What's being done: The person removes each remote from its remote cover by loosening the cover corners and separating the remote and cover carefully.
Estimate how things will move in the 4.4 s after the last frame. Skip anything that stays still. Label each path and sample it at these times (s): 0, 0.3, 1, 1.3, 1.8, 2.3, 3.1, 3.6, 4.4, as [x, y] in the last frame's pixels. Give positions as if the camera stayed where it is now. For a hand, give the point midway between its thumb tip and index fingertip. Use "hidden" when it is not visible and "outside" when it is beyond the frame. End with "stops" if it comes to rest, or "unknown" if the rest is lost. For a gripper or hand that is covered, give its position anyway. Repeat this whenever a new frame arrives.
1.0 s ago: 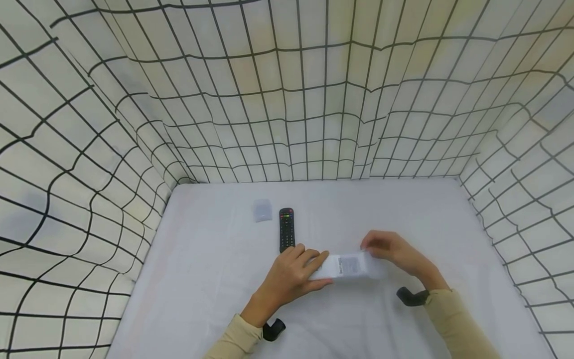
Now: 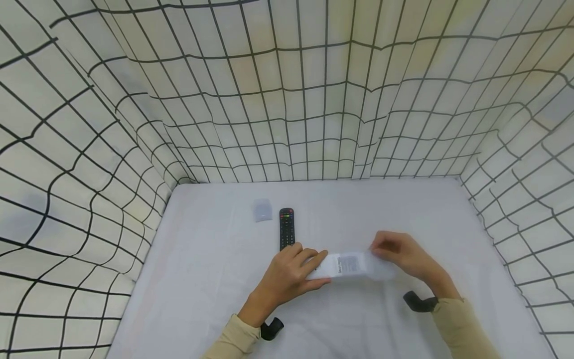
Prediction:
translucent plastic remote cover: [368, 264] [371, 265] [373, 266] [371, 264] [365, 260] [361, 257] [359, 258] stops
right hand: [361, 251] [364, 253] [368, 253] [364, 252] [359, 246] [362, 242] [363, 251] [356, 258] [359, 263]

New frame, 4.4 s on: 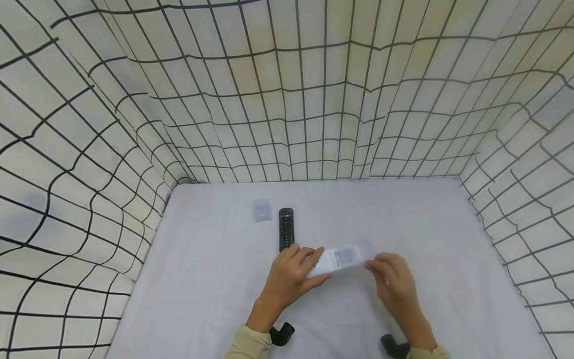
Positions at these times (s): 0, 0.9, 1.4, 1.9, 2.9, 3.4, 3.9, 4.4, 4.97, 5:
translucent plastic remote cover: [355, 255] [362, 253] [363, 255] [363, 255] [359, 257] [359, 264] stops
right hand: [358, 263] [373, 258] [377, 258] [376, 257] [362, 265] [361, 256] [352, 253] [354, 254] stops

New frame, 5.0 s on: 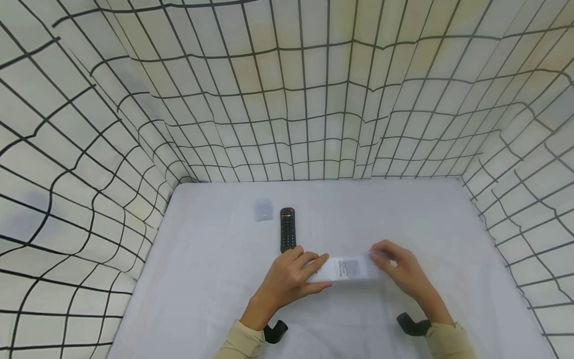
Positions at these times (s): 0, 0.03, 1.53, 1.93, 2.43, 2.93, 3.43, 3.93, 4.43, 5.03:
translucent plastic remote cover: [365, 266] [365, 266] [365, 263] [365, 261] [364, 252] [365, 251] [368, 254] [372, 254] [369, 254] [365, 257]
right hand: [359, 253] [360, 253] [365, 248] [373, 248] [372, 255] [365, 253] stops

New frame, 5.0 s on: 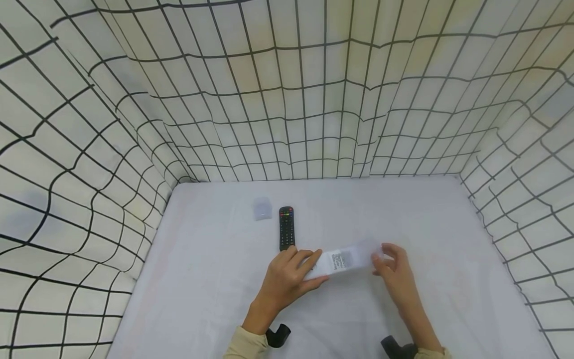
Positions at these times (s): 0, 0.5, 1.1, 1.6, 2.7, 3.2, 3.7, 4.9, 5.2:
white remote control: [321, 264] [324, 266] [324, 264] [322, 264] [319, 269] [318, 269] [318, 270] [311, 272] [310, 273]
translucent plastic remote cover: [363, 255] [363, 260] [364, 260] [363, 260] [367, 262] [367, 262] [367, 262] [379, 259] [387, 259]
left hand: [313, 263] [315, 266] [315, 264] [314, 264] [311, 268] [310, 269] [310, 269] [303, 270] [301, 271]
right hand: [365, 248] [356, 246] [356, 247] [356, 248] [357, 251] [356, 251] [356, 251] [372, 247] [382, 249]

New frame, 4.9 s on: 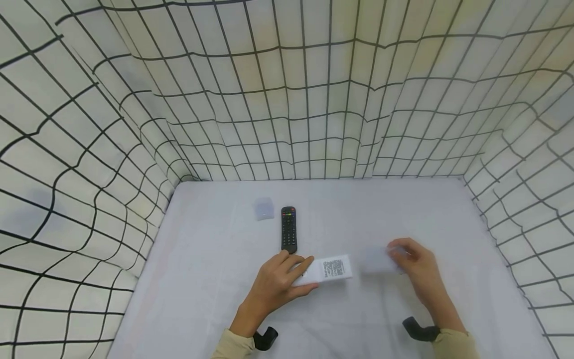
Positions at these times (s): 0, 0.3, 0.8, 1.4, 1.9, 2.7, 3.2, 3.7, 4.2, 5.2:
white remote control: [313, 272] [312, 273] [304, 276] [298, 283] [294, 284] [293, 288] [293, 286] [295, 281] [304, 262] [320, 239]
translucent plastic remote cover: [381, 260] [390, 260] [398, 250] [386, 221] [375, 203] [368, 198] stops
left hand: [305, 271] [303, 272] [295, 275] [288, 281] [284, 284] [282, 287] [283, 286] [286, 280] [294, 261] [309, 239]
right hand: [375, 249] [385, 250] [394, 240] [383, 212] [373, 195] [364, 189] [363, 189] [365, 189] [367, 188] [375, 186]

